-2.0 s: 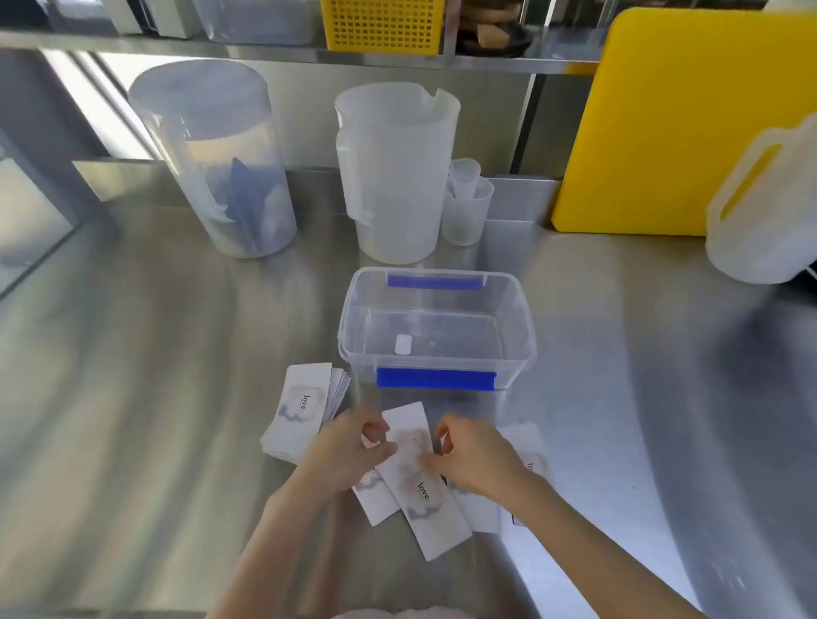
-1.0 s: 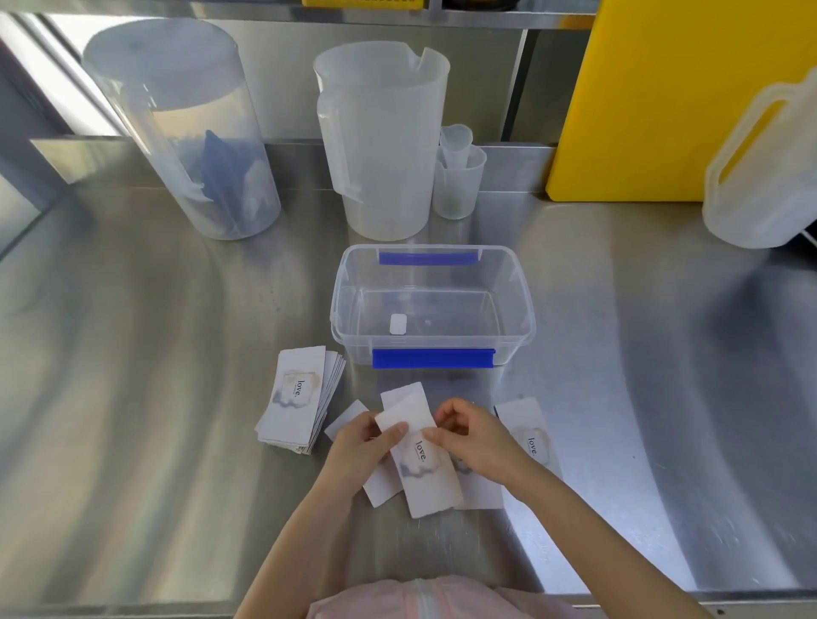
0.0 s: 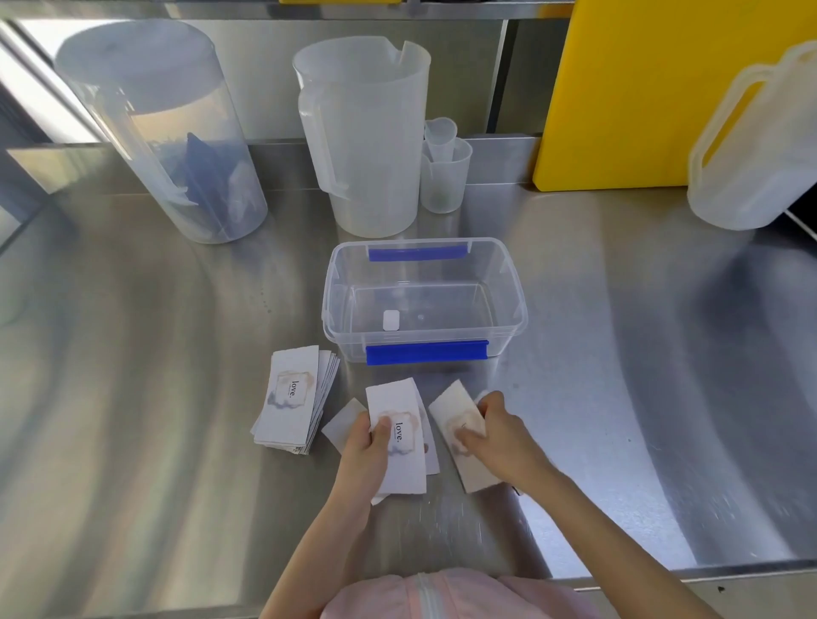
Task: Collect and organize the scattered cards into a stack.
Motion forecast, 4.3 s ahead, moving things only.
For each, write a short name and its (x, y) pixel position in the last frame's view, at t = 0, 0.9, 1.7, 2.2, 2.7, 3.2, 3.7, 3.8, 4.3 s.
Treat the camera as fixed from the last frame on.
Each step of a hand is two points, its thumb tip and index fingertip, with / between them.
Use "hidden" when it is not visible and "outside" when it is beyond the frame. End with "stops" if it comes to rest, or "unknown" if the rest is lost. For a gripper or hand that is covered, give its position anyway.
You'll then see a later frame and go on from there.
small bunch of white love cards: (397, 435) (422, 440) (417, 441) (419, 440) (434, 440) (404, 433) (317, 429) (310, 430) (327, 427)
white love card: (492, 400) (489, 445) (492, 426) (463, 445) (447, 442) hidden hidden hidden hidden
white love card: (350, 431) (350, 431) (350, 431) (350, 431) (350, 431) (350, 431) (350, 431) (344, 460) (364, 434)
white love card: (429, 434) hidden hidden hidden hidden hidden (399, 406) (399, 405) hidden
left hand: (385, 413)/(396, 415) (406, 419)/(417, 419) (400, 421)/(413, 416) (416, 416)/(424, 407) (425, 415)/(432, 403) (405, 409)/(412, 394) (312, 406)/(321, 390) (304, 408)/(312, 391) (317, 408)/(328, 398)
right hand: (452, 427)/(475, 408) (470, 411)/(483, 411) (514, 425)/(497, 404) (448, 452)/(440, 427) (443, 438)/(434, 397) (411, 399)/(405, 370) (361, 444)/(387, 410) (353, 450)/(380, 409) (391, 406)/(396, 401)

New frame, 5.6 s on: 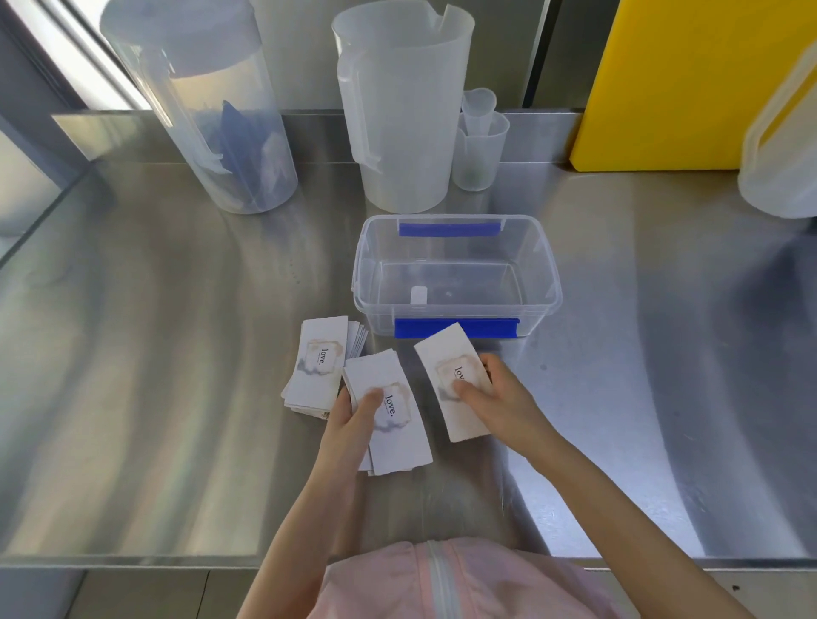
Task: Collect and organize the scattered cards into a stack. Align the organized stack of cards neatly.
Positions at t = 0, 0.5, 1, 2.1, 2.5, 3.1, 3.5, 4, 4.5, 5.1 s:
thick stack of white cards: (320, 365) (320, 365) (320, 365) (320, 365) (320, 365) (320, 365) (320, 365) (304, 374) (323, 376) (390, 402)
small bunch of white love cards: (389, 412) (423, 402) (463, 401) (456, 398) (452, 379) (346, 349) (322, 359) (323, 366) hidden hidden
left hand: (377, 386)/(383, 370) (421, 385)/(433, 374) (433, 407)/(429, 390) (434, 405)/(420, 388) (431, 378)/(427, 360) (327, 320)/(316, 311) (318, 332)/(309, 321) (324, 341)/(322, 369) (342, 357)/(343, 372) (385, 394)/(381, 373)
right hand: (449, 376)/(459, 365) (417, 394)/(426, 376) (482, 403)/(474, 379) (479, 405)/(485, 375) (467, 395)/(477, 372) (354, 358)/(369, 362) (330, 365)/(340, 378) (331, 374)/(338, 361) (349, 397)/(349, 376) (380, 409)/(389, 364)

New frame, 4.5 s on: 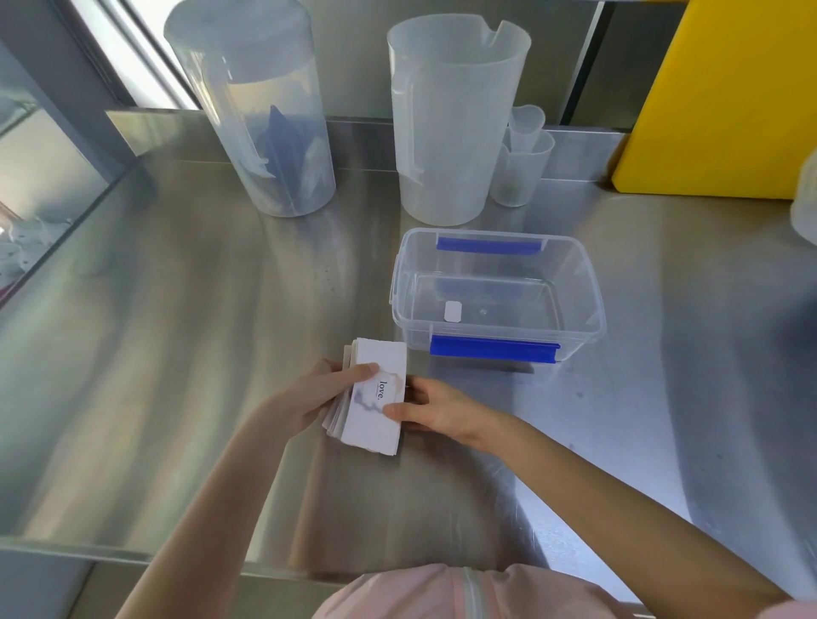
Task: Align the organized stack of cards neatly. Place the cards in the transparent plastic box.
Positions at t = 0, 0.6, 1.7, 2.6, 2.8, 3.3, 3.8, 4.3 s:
thick stack of white cards: (370, 396) (443, 432) (509, 425) (511, 419) (515, 419) (522, 403) (522, 341) (476, 220)
left hand: (378, 370)/(376, 385) (422, 413)/(415, 389) (480, 462)/(436, 367) (482, 453)/(446, 372) (483, 454)/(448, 380) (465, 412)/(449, 360) (475, 359)/(456, 304) (397, 241)/(408, 243)
right hand: (383, 412)/(382, 389) (416, 428)/(424, 381) (511, 412)/(526, 368) (488, 447)/(522, 373) (490, 449)/(518, 377) (496, 427)/(515, 361) (473, 365)/(472, 304) (459, 250)/(460, 260)

